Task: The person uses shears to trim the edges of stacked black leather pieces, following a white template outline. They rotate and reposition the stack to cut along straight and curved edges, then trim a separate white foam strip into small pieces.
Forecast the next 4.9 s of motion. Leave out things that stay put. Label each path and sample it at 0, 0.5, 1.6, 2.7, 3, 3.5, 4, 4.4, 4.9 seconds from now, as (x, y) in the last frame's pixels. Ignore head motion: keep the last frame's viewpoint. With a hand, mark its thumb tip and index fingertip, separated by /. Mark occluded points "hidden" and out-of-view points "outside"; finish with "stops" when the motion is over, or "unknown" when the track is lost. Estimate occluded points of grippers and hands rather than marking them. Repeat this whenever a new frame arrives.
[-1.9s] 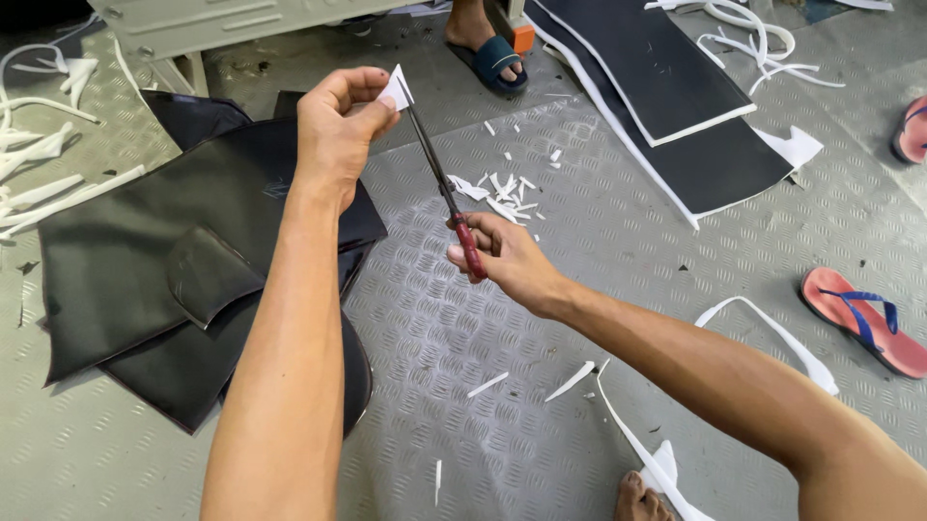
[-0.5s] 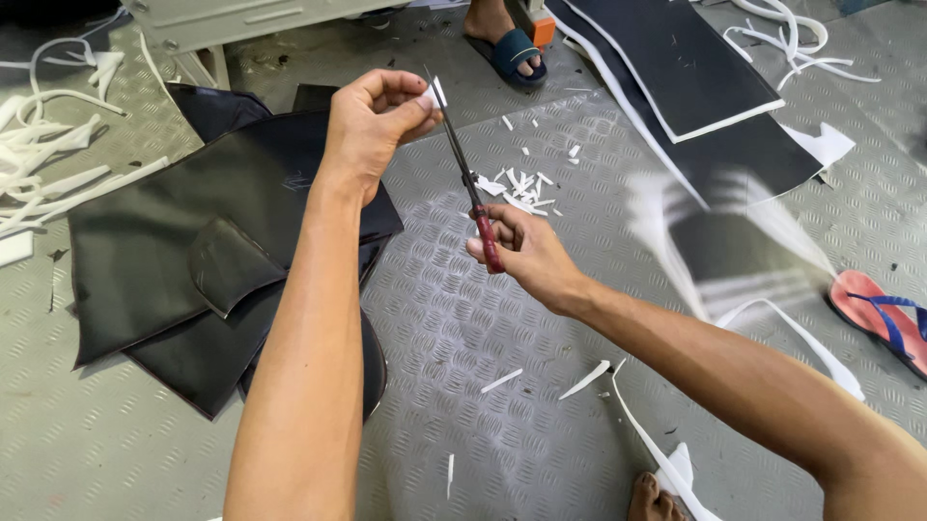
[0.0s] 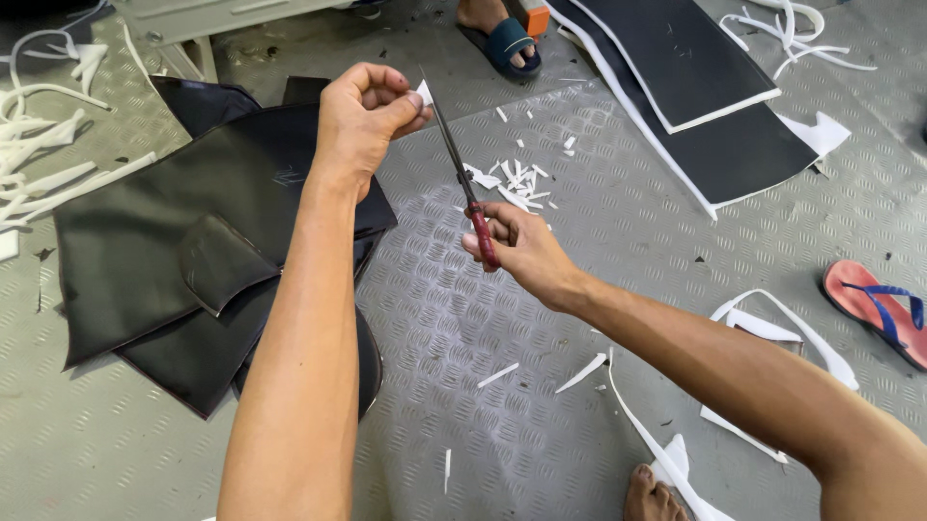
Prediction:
red-handled shears: (465, 179) (486, 184) (658, 242) (657, 265) (675, 296) (688, 302) (682, 308) (675, 308) (663, 298)
foam-backed black leather piece with red stitching: (753, 379) (753, 379) (638, 274) (564, 136) (511, 161) (508, 175) (515, 175) (529, 163) (552, 159)
left hand: (418, 93)/(407, 85) (404, 114)/(392, 90) (532, 235)/(519, 234) (453, 192)/(482, 149) (427, 195)/(440, 170) (425, 215)/(441, 189) (436, 213)/(448, 186) (444, 204)/(463, 176) (478, 209)/(490, 188)
right hand: (465, 240)/(467, 216) (489, 238)/(491, 224) (638, 291)/(673, 266) (705, 341)/(634, 284) (737, 365)/(650, 311) (750, 368)/(663, 311) (747, 378)/(667, 319) (727, 382)/(673, 327) (709, 378)/(655, 321)

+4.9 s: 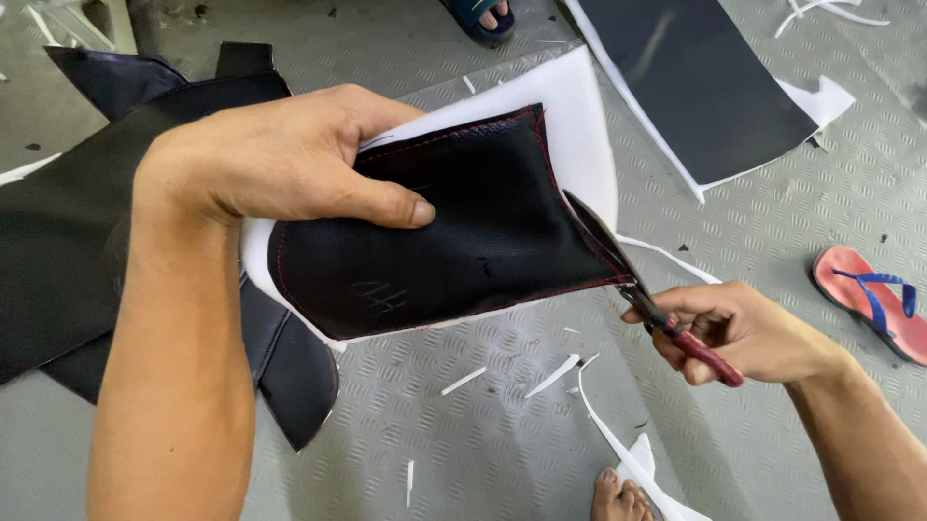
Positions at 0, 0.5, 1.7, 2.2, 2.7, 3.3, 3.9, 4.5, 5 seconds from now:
red-handled shears: (640, 297) (621, 297) (589, 280) (567, 310) (565, 362) (608, 320) (609, 357) (596, 342) (598, 335)
foam-backed black leather piece with red stitching: (442, 224) (453, 238) (480, 248) (574, 202) (563, 244) (553, 249) (487, 262) (446, 222) (465, 223)
left hand: (418, 219)/(438, 188) (442, 232)/(457, 201) (458, 230)/(493, 187) (423, 246)/(507, 232) (451, 348)/(536, 290) (431, 268)/(553, 266) (436, 270)/(477, 250) (463, 268)/(441, 212) (469, 274)/(448, 221)
right hand: (684, 389)/(632, 319) (668, 383)/(601, 317) (611, 370)/(567, 330) (551, 293)/(554, 290) (547, 328)/(561, 315) (603, 355)/(624, 309) (602, 385)/(613, 335) (645, 411)/(571, 360) (646, 399)/(578, 356)

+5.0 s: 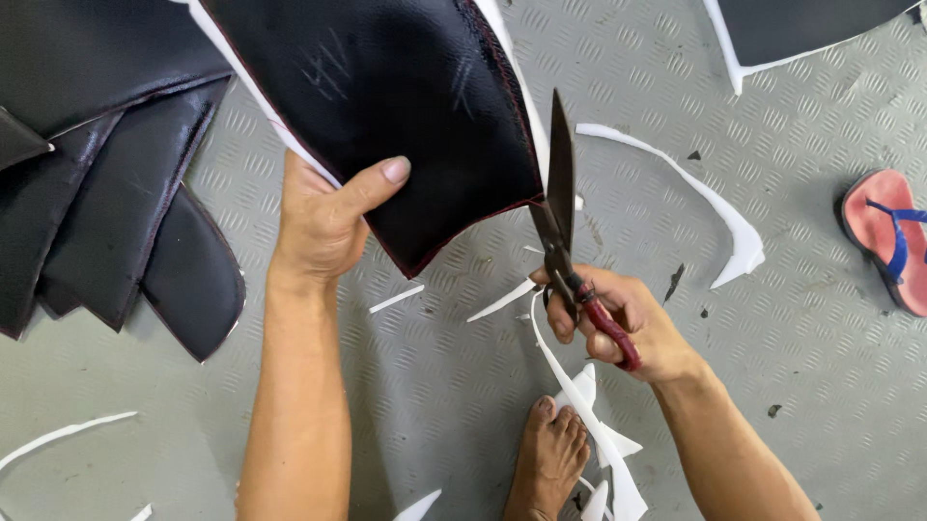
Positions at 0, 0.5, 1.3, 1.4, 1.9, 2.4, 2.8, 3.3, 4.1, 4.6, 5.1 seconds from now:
red-handled shears: (561, 260) (561, 252) (556, 253) (551, 255) (564, 254) (562, 254) (573, 257) (585, 262) (565, 225) (587, 216) (581, 227)
foam-backed black leather piece with red stitching: (398, 94) (406, 97) (419, 101) (420, 105) (444, 128) (449, 150) (456, 167) (446, 180) (470, 118) (484, 127) (469, 128)
left hand: (401, 171)/(377, 88) (411, 168)/(388, 88) (418, 174)/(408, 86) (420, 176)/(411, 91) (431, 197)/(429, 111) (432, 216)/(439, 144) (430, 230)/(439, 153) (417, 240)/(433, 165) (422, 211)/(438, 158) (465, 210)/(448, 162) (438, 203)/(419, 148)
right hand: (599, 348)/(536, 278) (594, 341)/(539, 276) (601, 344)/(532, 288) (595, 344)/(530, 289) (616, 346)/(539, 287) (606, 346)/(541, 290) (608, 343)/(552, 292) (612, 346)/(574, 291) (548, 307)/(541, 254) (609, 315)/(552, 248) (610, 320)/(555, 263)

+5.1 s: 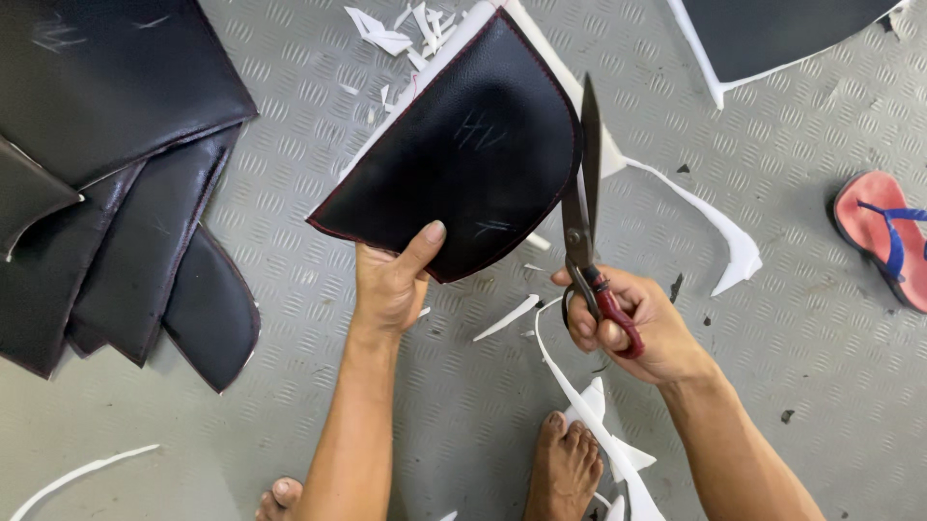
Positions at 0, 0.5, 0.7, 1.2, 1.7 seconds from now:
foam-backed black leather piece with red stitching: (466, 156) (446, 166) (441, 176) (445, 202) (460, 223)
left hand: (441, 228)/(420, 178) (408, 226)/(390, 160) (400, 231)/(391, 165) (402, 248)/(396, 180) (413, 256)/(410, 187)
right hand: (613, 332)/(557, 279) (616, 343)/(555, 288) (629, 339)/(561, 286) (621, 335)/(553, 281) (630, 329)/(573, 292)

